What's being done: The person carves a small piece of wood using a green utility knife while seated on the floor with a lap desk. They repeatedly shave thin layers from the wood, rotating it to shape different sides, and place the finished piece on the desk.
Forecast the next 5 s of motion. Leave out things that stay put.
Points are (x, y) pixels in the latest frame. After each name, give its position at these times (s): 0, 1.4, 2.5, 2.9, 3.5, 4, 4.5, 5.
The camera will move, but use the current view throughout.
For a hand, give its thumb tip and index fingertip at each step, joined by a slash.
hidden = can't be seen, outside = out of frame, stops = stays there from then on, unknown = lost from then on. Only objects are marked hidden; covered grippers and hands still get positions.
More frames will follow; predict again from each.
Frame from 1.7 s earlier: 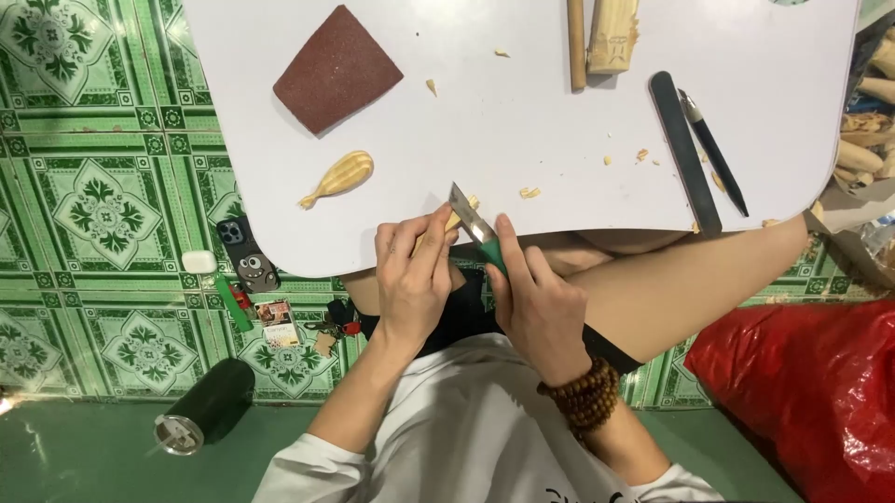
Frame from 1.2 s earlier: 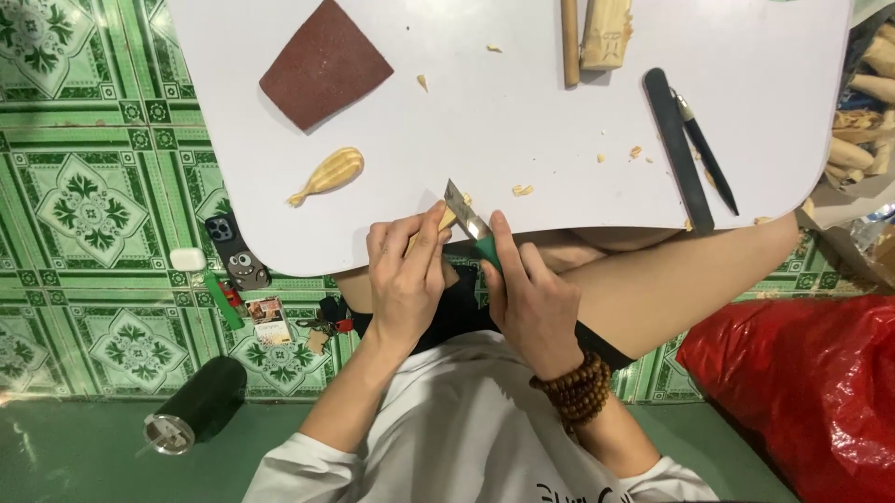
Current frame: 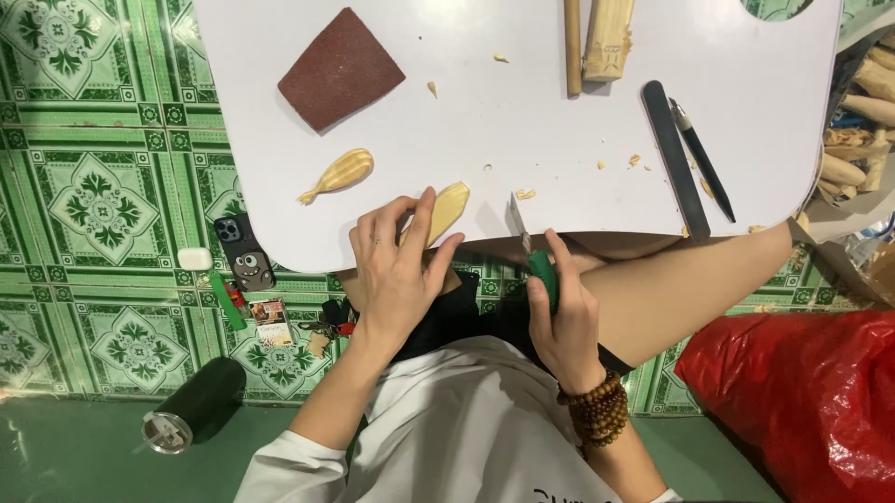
green-handled utility knife: (533, 253) (475, 242) (479, 237) (481, 237) (476, 242) (467, 234) (464, 227) (474, 236)
left hand: (459, 235)/(431, 193) (441, 222)/(432, 199) stops
right hand: (539, 277)/(548, 230) (480, 270)/(492, 241) (484, 265)/(504, 233) (488, 261)/(502, 229) (482, 270)/(490, 221) (472, 260)/(482, 213) (472, 256)/(480, 209) (482, 265)/(486, 217)

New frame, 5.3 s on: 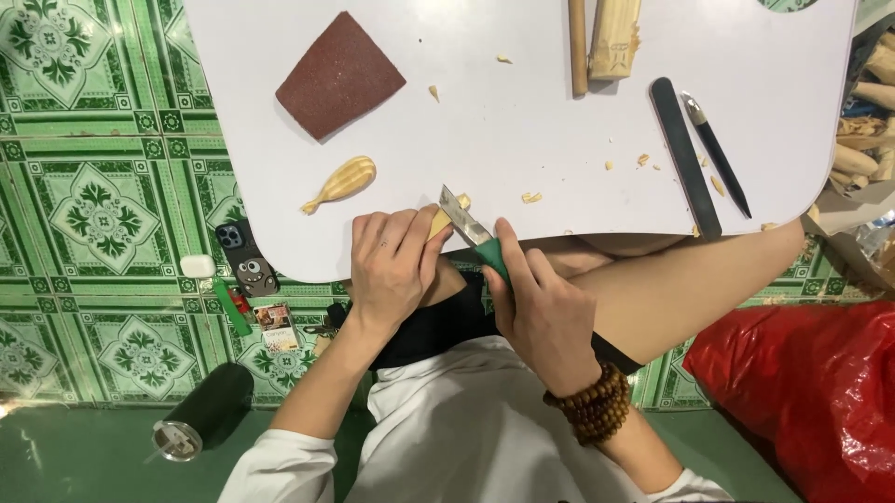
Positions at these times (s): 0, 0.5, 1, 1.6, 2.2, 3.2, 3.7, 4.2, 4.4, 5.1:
green-handled utility knife: (481, 242) (480, 235) (474, 226) (506, 227) (479, 232) (475, 244) (468, 236) (475, 244) stops
right hand: (490, 270)/(496, 223) (486, 260)/(491, 212) (479, 248)/(488, 203) (506, 255)/(514, 205) (486, 258)/(489, 212) (484, 271)/(484, 224) (478, 261)/(479, 213) (484, 272)/(488, 227) (481, 269)/(485, 221) (489, 270)/(493, 222)

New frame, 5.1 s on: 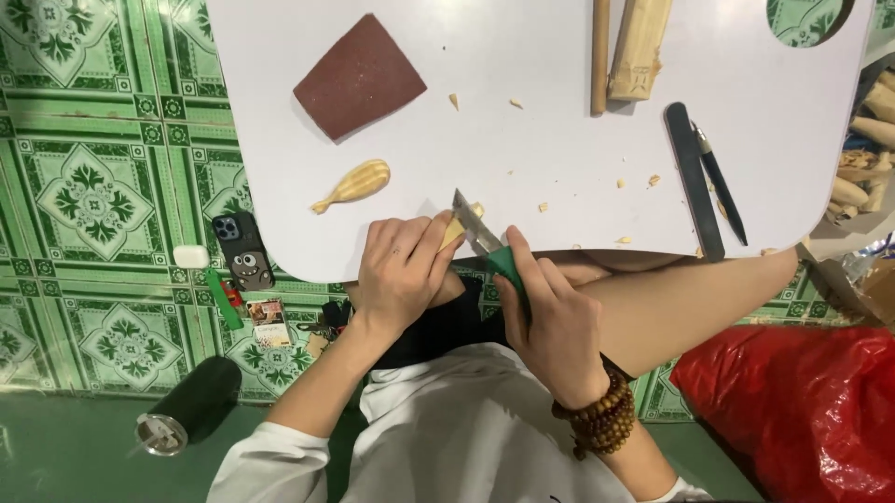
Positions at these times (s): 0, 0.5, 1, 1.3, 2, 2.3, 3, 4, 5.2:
right hand: (501, 279)/(506, 231) (496, 281)/(500, 233) (491, 277)/(496, 228) (496, 284)/(500, 235) (510, 275)/(514, 227) (508, 285)/(513, 236) (501, 286)/(507, 240) (510, 278)/(515, 228) (496, 261)/(511, 218)

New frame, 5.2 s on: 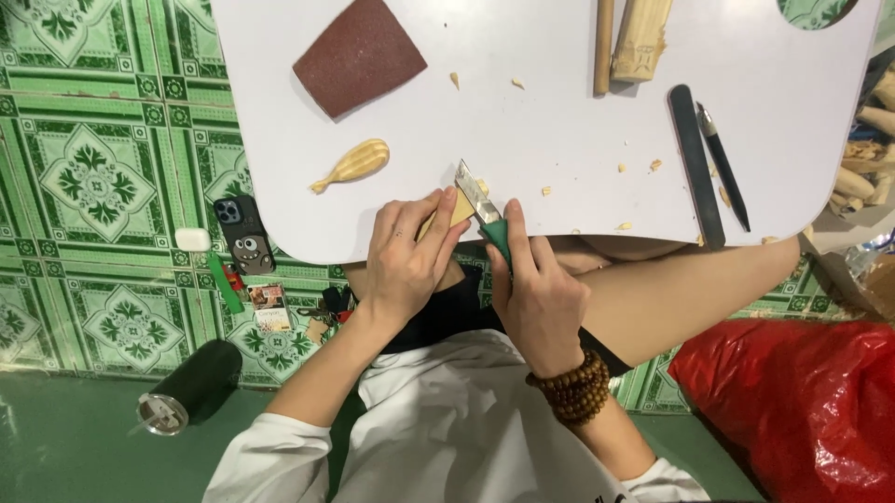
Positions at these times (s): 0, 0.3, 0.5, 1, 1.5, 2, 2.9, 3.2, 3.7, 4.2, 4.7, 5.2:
green-handled utility knife: (491, 222) (494, 231) (497, 234) (516, 238) (487, 244) (488, 242) (485, 229) (511, 209) (574, 247) (596, 253) (492, 235) (492, 239)
left hand: (466, 220)/(456, 190) (467, 225)/(457, 195) (465, 223)/(455, 195) (464, 227)/(452, 198) (457, 218)/(454, 206) (460, 220)/(453, 211) (452, 220)/(457, 211) (452, 224)/(465, 219) (451, 214)/(441, 181) (462, 216)/(450, 181) (470, 216)/(461, 186) (467, 218)/(460, 194)
right hand: (492, 246)/(508, 202) (498, 254)/(512, 213) (499, 258)/(513, 220) (518, 268)/(531, 221) (493, 272)/(498, 223) (492, 270)/(496, 221) (486, 255)/(499, 207) (512, 234)/(532, 189) (572, 278)/(583, 230) (584, 283)/(602, 255) (487, 255)/(507, 259) (488, 260)/(506, 266)

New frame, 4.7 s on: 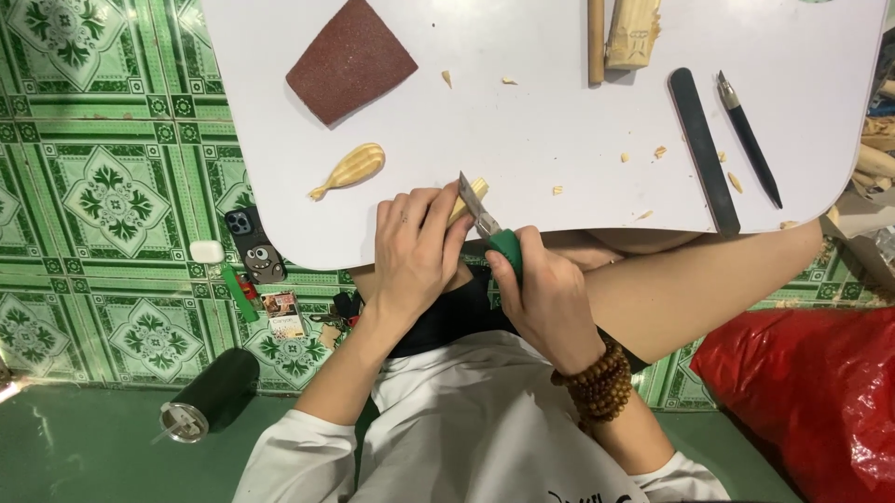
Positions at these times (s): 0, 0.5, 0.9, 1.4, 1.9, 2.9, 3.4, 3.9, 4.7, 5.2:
green-handled utility knife: (494, 233) (494, 238) (500, 256) (499, 257) (501, 253) (493, 247) (497, 233) (499, 232) (495, 244) (495, 238)
small pale partly carved wood piece: (461, 205) (461, 207) (466, 224) (467, 222) stops
left hand: (470, 215)/(459, 186) (467, 217)/(459, 193) (474, 231)/(467, 212) stops
right hand: (489, 254)/(511, 257) (491, 259)/(511, 264) (497, 276)/(515, 281) (491, 278)/(517, 285) (489, 271)/(520, 283) (482, 266)/(512, 274) (484, 252)/(517, 255) (486, 251)/(518, 252) (488, 266)/(509, 265) (483, 253)/(512, 256)

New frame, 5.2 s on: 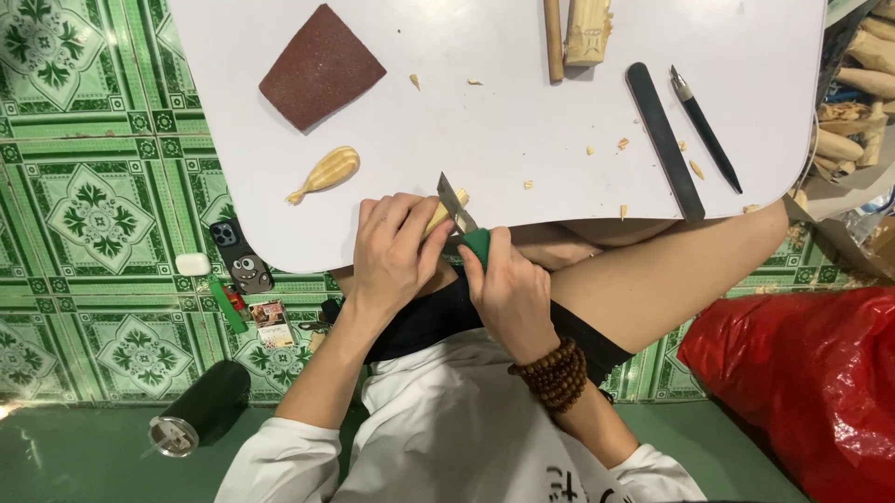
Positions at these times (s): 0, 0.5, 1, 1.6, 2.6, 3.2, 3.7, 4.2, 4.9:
green-handled utility knife: (471, 233) (475, 239) (475, 232) (536, 242) (570, 263) (469, 233) stops
small pale partly carved wood piece: (441, 212) (439, 213) (440, 214) (435, 208) stops
left hand: (451, 221)/(440, 205) (453, 221)/(442, 204) (454, 222)/(441, 207) (446, 216)/(431, 182) (434, 224)/(416, 188) (429, 218)/(420, 181) stops
right hand: (460, 249)/(489, 250) (465, 257)/(497, 261) (466, 252)/(495, 255) (523, 257)/(523, 264) (566, 280)/(568, 279) (467, 255)/(482, 258) (457, 255)/(487, 258) (463, 256)/(486, 262) (456, 255)/(493, 268)

